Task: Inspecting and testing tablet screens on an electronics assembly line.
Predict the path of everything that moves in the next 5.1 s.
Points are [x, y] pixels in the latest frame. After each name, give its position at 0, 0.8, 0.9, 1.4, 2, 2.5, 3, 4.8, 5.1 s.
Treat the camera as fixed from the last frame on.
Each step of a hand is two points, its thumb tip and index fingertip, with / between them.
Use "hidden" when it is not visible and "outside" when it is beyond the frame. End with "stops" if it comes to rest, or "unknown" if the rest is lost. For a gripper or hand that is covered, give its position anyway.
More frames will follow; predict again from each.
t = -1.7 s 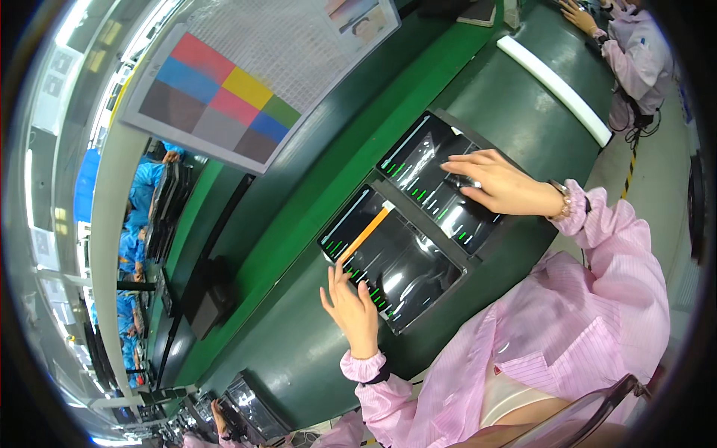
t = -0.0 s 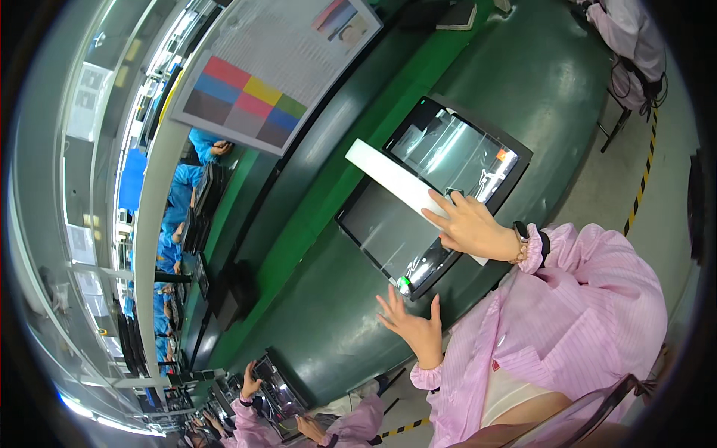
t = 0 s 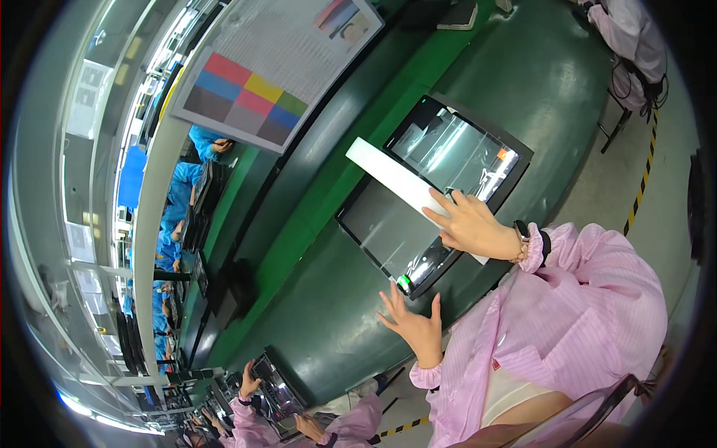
white foam bar: [412, 192] [471, 113] [473, 112] [470, 109] [463, 100] [472, 58] stops
black tablet: [394, 235] [394, 235] [394, 235] [394, 235] [394, 235] [394, 235] [395, 233] [405, 205] [361, 143]
left hand: [436, 301]/[393, 296] [499, 248]/[465, 223] [500, 243]/[468, 218] [455, 252]/[422, 229] [377, 253]/[350, 239] [382, 266]/[357, 257] [385, 273]/[367, 266] [375, 278]/[363, 254] [356, 253]/[322, 231]
right hand: [449, 236]/[431, 212] [504, 159]/[488, 136] [504, 161]/[488, 137] [506, 160]/[488, 136] [518, 147]/[498, 124] [445, 165]/[420, 131] [448, 235]/[429, 186] [435, 142]/[416, 155] [408, 75]/[390, 93]

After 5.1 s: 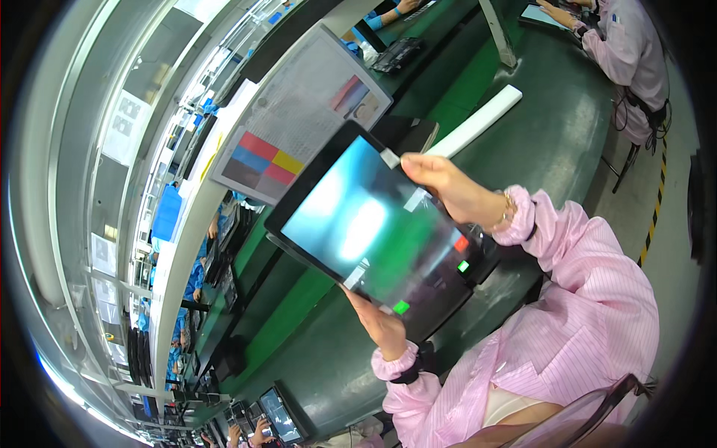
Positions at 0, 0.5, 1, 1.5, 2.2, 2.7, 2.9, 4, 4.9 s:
black tablet: [367, 221] [335, 186] [339, 192] [360, 220] [386, 251] [387, 254] [385, 257] [372, 279] [412, 281]
left hand: [362, 306]/[337, 286] [372, 263]/[353, 246] [360, 265]/[337, 247] [330, 267]/[344, 263] [422, 342]/[363, 334] [428, 346]/[368, 331] [427, 346]/[365, 331] unknown
right hand: [406, 165]/[392, 179] [355, 132]/[346, 147] [362, 138]/[354, 155] [398, 171]/[400, 186] [445, 209]/[444, 225] [441, 212]/[433, 227] [441, 214]/[430, 228] [432, 225]/[422, 241] [485, 195]/[477, 186]

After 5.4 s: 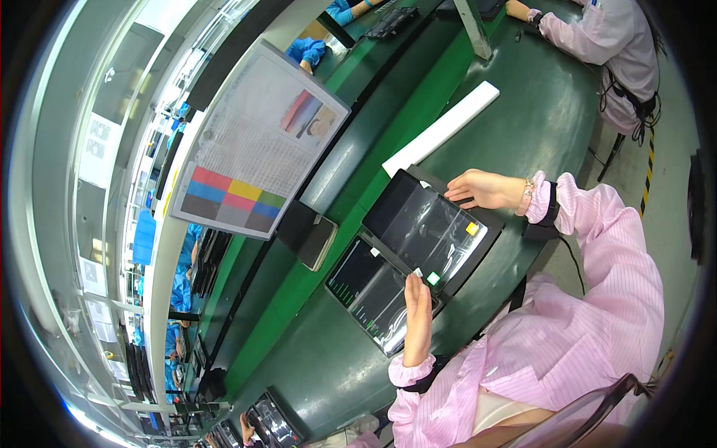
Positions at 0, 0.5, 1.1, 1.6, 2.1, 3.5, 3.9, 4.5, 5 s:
black tablet: [426, 228] [418, 230] [353, 322] [324, 353] [341, 329] [274, 215] [272, 218] [272, 221] [314, 284]
left hand: [420, 292]/[413, 279] [400, 295]/[399, 278] [366, 350]/[360, 325] [355, 366]/[349, 340] [356, 357]/[351, 332] [328, 273]/[284, 262] [327, 275]/[285, 263] [327, 279]/[285, 266] [296, 290]/[280, 278]
right hand: [451, 187]/[447, 192] [434, 198]/[433, 210] [385, 238]/[360, 206] [352, 239]/[322, 219] [393, 254]/[373, 269] [297, 150]/[287, 166] [298, 152]/[288, 168] [304, 154]/[290, 167] [358, 198]/[359, 214]

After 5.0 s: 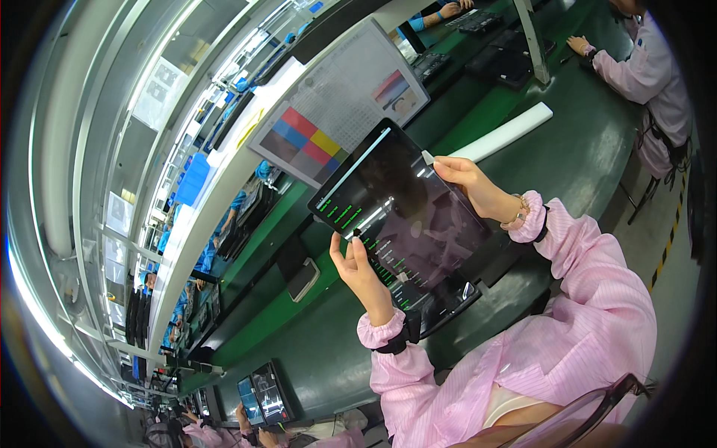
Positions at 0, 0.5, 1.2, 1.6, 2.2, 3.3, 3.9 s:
black tablet: [401, 215] [410, 209] [400, 219] [400, 219] [401, 219] [475, 238] [489, 219]
left hand: [357, 243]/[339, 233] [425, 307]/[374, 288] [431, 324]/[379, 305] [429, 322]/[378, 303] [430, 322]/[378, 303] [442, 281]/[448, 265] [484, 253]/[451, 241]
right hand: [436, 166]/[432, 182] [468, 173]/[459, 189] [464, 182]/[454, 204] [461, 181]/[444, 199] [463, 181]/[435, 186] [523, 100]/[486, 110] [527, 210]/[519, 208]

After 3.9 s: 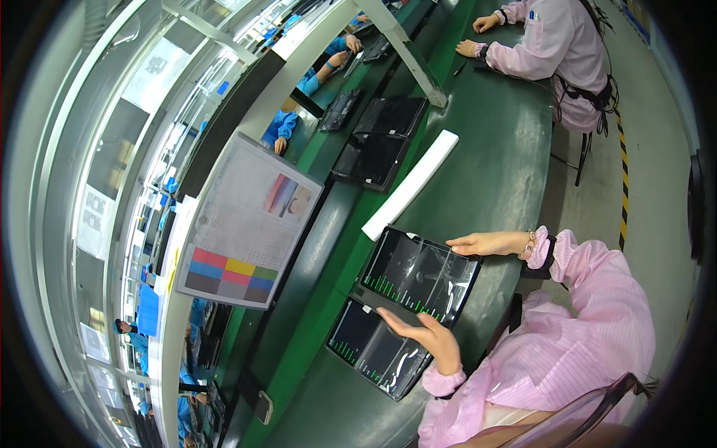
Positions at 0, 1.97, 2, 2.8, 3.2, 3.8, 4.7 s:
white foam bar: [410, 185] [488, 160] [489, 161] [507, 159] [489, 144] [452, 206] [432, 240]
black tablet: [370, 160] [370, 160] [370, 160] [349, 194] [339, 227] [363, 343] [366, 354]
black tablet: [391, 116] [391, 116] [391, 116] [372, 144] [367, 174] [383, 280] [394, 295]
black flat tray: [381, 137] [381, 137] [381, 137] [362, 167] [354, 199] [373, 311] [380, 325]
left hand: [423, 315]/[387, 315] [355, 242]/[350, 241] [354, 241]/[350, 241] [342, 235]/[349, 229] [336, 264]/[331, 258] [371, 389]/[361, 380] [352, 381]/[337, 372]
right hand: [457, 250]/[450, 246] [485, 181]/[476, 167] [486, 181]/[477, 167] [512, 174]/[496, 156] [489, 157]/[486, 134] [447, 210]/[444, 189] [396, 294]/[386, 279]

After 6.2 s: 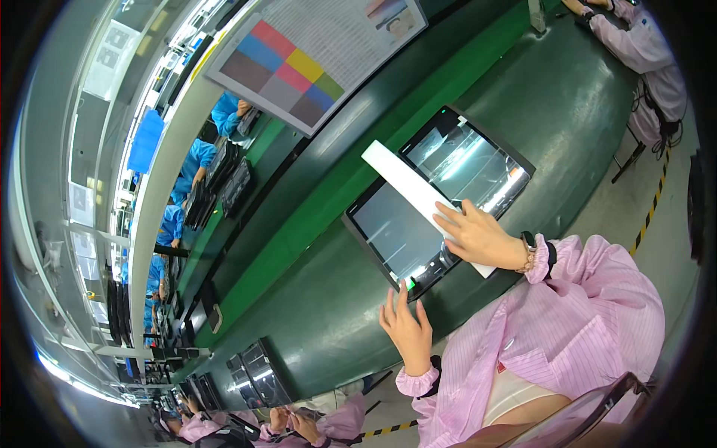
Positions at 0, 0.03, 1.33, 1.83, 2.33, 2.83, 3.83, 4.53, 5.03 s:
white foam bar: [427, 204] [427, 204] [494, 139] [490, 136] [485, 134] [508, 109] [519, 121] stops
black tablet: [401, 235] [401, 235] [401, 235] [401, 235] [401, 235] [401, 235] [393, 243] [385, 261] [427, 231]
left hand: [420, 306]/[407, 290] [420, 306]/[408, 290] [463, 250]/[452, 228] [373, 247]/[358, 231] [477, 254]/[468, 226] [449, 257]/[428, 235] [363, 296]/[375, 275] [388, 325]/[369, 314] [390, 313]/[396, 292]
right hand: [454, 244]/[444, 218] [453, 245]/[443, 220] [520, 182]/[510, 156] [522, 182]/[510, 156] [519, 181]/[507, 157] [538, 152]/[530, 127] [447, 254]/[434, 232] [460, 167]/[452, 151] [450, 150]/[423, 122]

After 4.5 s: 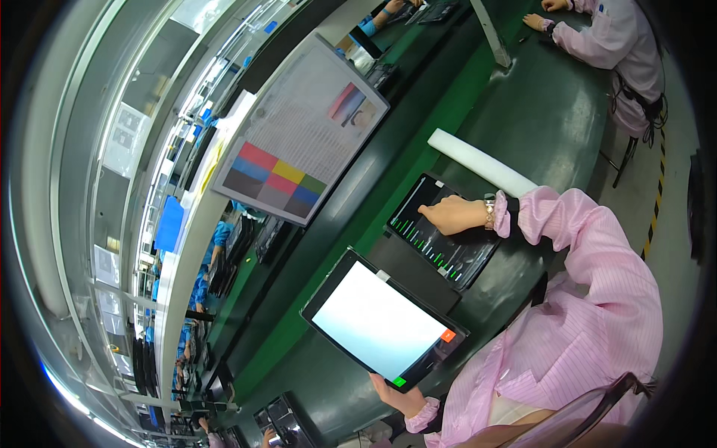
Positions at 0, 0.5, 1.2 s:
black tablet: [382, 321] [405, 297] [417, 289]
left hand: [388, 375]/[372, 367] [387, 365]/[392, 347] [397, 356]/[400, 333]
right hand: [443, 228]/[434, 215] [405, 235]/[384, 211] [431, 240]/[417, 243]

